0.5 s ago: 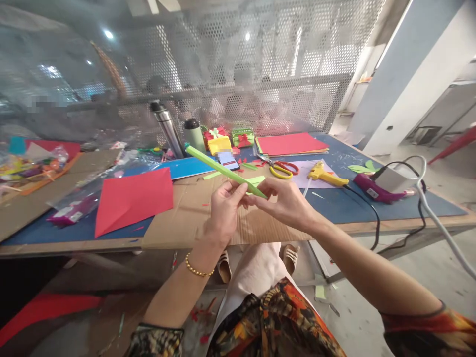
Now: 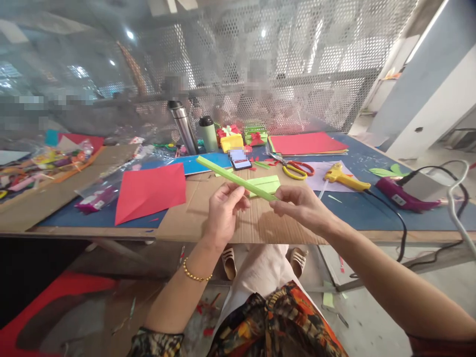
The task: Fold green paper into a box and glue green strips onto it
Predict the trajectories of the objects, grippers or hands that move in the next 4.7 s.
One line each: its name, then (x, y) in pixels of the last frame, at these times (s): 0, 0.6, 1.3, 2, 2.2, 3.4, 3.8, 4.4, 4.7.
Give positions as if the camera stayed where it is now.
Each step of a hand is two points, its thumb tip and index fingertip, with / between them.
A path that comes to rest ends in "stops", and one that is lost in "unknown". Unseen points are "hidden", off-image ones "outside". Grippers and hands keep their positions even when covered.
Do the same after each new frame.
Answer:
long green paper strip: (237, 180) (245, 189) (245, 192) (246, 189) (245, 189) (245, 187) (263, 197) (266, 210) (265, 207)
left hand: (249, 187)/(243, 188) (247, 182)/(239, 189) (227, 174)/(224, 185) (254, 188)/(250, 191) (259, 189)/(252, 196) (267, 194)/(261, 200) (261, 190)/(261, 199) (251, 181)/(253, 187) (257, 170)/(258, 177)
right hand: (270, 203)/(278, 212) (276, 209)/(288, 217) (277, 211)/(291, 220) (276, 209)/(288, 219) (276, 210)/(288, 220) (271, 207)/(278, 215) (269, 207)/(284, 218) (265, 212)/(272, 225) (265, 197)/(266, 211)

